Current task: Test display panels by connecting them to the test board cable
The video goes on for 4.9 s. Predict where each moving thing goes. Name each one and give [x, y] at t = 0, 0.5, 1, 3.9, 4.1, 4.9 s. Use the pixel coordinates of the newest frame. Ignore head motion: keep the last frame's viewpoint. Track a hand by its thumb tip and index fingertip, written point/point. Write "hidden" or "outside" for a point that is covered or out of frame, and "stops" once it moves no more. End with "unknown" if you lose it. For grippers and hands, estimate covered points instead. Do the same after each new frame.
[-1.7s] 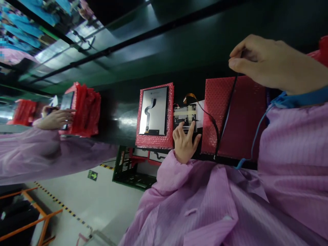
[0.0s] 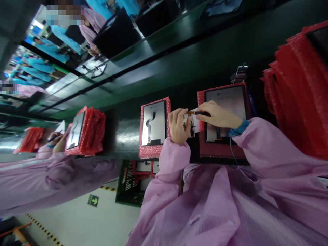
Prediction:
orange test board ribbon cable: [190, 113] [193, 116] hidden [180, 103] stops
stack of panels in red bubble wrap: [302, 92] [302, 92] hidden outside outside outside
left hand: [189, 118]/[189, 113] [194, 117]/[195, 121] [196, 115]/[198, 118] [301, 125]/[279, 112] [311, 126]/[287, 115] outside

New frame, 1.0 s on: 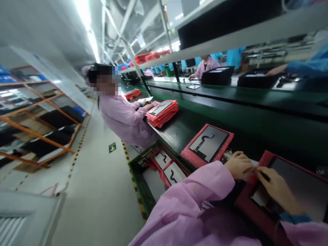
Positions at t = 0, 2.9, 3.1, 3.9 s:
left hand: [254, 169]/[252, 172] outside outside unknown

